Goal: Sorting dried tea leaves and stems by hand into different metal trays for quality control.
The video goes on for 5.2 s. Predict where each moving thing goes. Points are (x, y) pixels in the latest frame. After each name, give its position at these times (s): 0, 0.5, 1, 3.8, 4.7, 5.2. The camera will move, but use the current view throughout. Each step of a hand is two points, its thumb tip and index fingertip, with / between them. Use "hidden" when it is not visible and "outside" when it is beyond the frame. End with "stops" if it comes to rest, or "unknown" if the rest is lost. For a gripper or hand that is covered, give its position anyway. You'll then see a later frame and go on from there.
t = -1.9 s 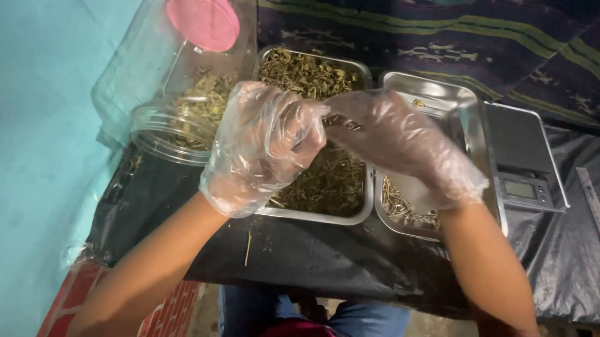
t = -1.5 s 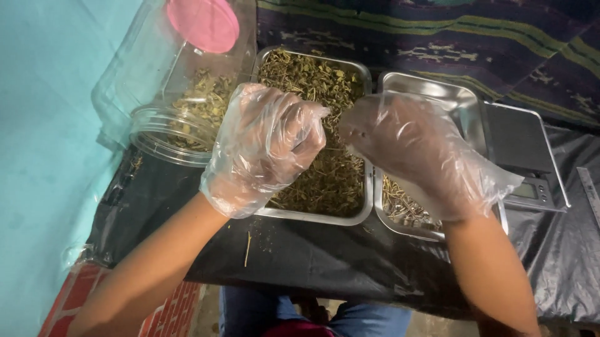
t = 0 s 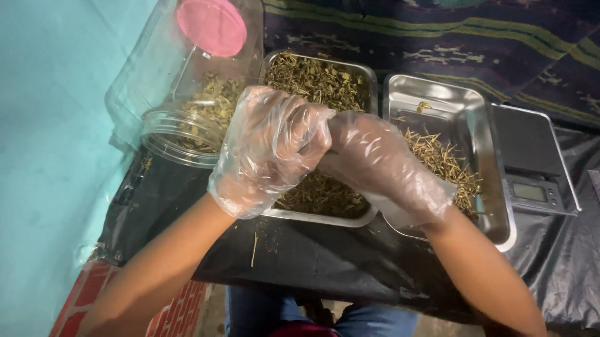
left hand: (316, 119)/(325, 115) (314, 117)/(323, 112) (319, 118)/(324, 114) (274, 195)/(274, 188) (189, 177)/(201, 185) (314, 117)/(303, 154)
right hand: (317, 149)/(322, 144) (405, 127)/(392, 122) (344, 159)/(343, 165) (394, 134)/(371, 130) (403, 135)/(401, 133) (393, 135)/(400, 135)

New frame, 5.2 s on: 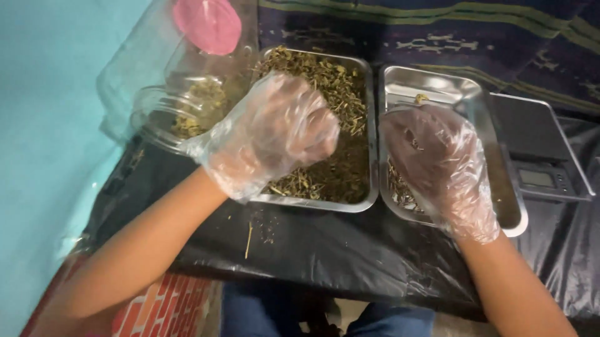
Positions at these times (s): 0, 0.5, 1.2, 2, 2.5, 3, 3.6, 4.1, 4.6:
small dried tea stem: hidden hidden hidden hidden hidden (354, 173) (349, 160) (353, 153) (368, 148)
left hand: (306, 85)/(296, 125) (301, 147)/(290, 165) (311, 145)/(298, 151) (307, 138)/(297, 147) (318, 156)/(317, 147) (336, 149)/(362, 151) (338, 151)/(348, 154) (337, 156)/(344, 158) (195, 159)/(187, 139)
right hand: (390, 116)/(397, 116) (366, 134)/(372, 135) (356, 159)/(355, 155) (365, 150)/(376, 132) (346, 171)/(348, 161) (349, 177)/(347, 170) (355, 165)/(352, 167) (372, 157)/(377, 167) (372, 156)/(368, 157)

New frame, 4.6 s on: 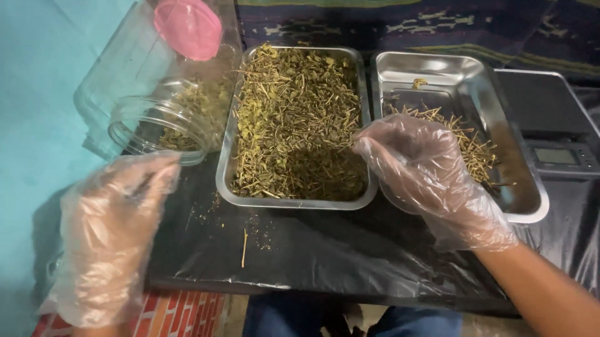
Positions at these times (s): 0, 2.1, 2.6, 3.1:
small dried tea stem: (354, 140) (353, 150) (349, 152) (348, 153)
left hand: (178, 170)/(168, 150) (201, 153)/(192, 162) (270, 178)/(282, 156) (231, 189)/(250, 135)
right hand: (360, 149)/(356, 150) (360, 158)/(351, 161) (357, 162)/(346, 159) (356, 163)/(344, 166)

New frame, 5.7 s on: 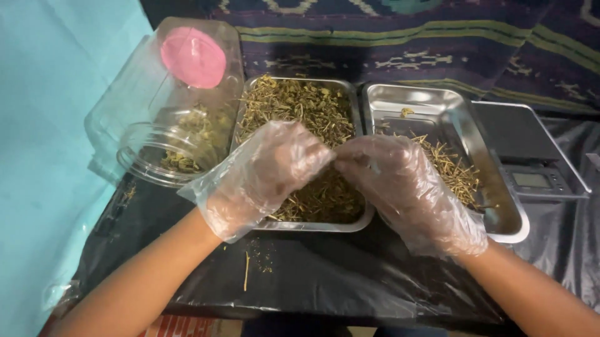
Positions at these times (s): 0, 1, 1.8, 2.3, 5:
small dried tea stem: (334, 155) (343, 143) hidden hidden hidden
left hand: (311, 146)/(311, 163) (299, 143)/(290, 152) (303, 153)/(316, 150) (304, 133)/(318, 141) (316, 170)/(324, 137)
right hand: (336, 164)/(328, 161) (352, 152)/(343, 152) (381, 143)/(375, 146) (338, 177)/(338, 180) (332, 170)/(332, 171)

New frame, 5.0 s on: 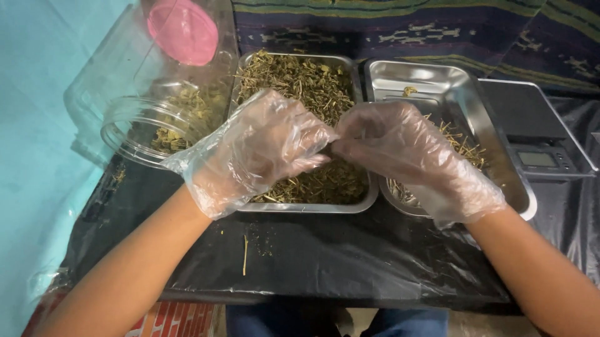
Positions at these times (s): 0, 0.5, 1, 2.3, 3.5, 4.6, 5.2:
left hand: (315, 153)/(324, 117) (250, 158)/(253, 146) (167, 139)/(160, 142) (250, 114)/(266, 126) (226, 164)/(256, 165) (240, 178)/(270, 177) (249, 167)/(280, 166)
right hand: (334, 150)/(334, 151) (345, 129)/(345, 136) (349, 157)/(347, 150) (366, 129)/(358, 120) (328, 149)/(318, 110) (334, 122)/(331, 121) (321, 178)/(324, 145)

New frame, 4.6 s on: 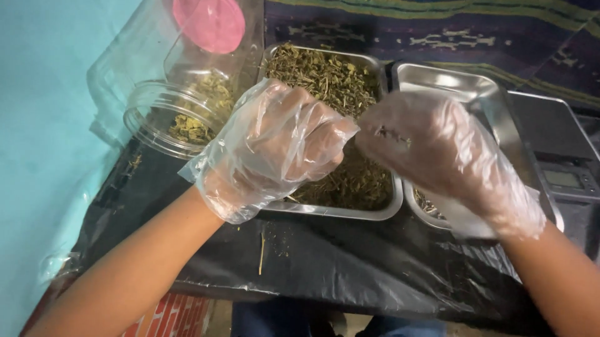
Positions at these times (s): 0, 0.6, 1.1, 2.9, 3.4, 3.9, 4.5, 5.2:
left hand: (251, 174)/(281, 175) (260, 164)/(291, 165) (284, 116)/(321, 120) (298, 108)/(307, 124) (303, 114)/(328, 100) (274, 87)/(294, 99) (298, 126)/(291, 127) (298, 117)/(281, 126)
right hand: (361, 128)/(358, 126) (342, 185)/(348, 151) (359, 176)/(354, 157) (378, 158)/(371, 158) (353, 160)/(345, 150) (334, 140)/(347, 147) (415, 139)/(411, 147) (334, 141)/(345, 125)

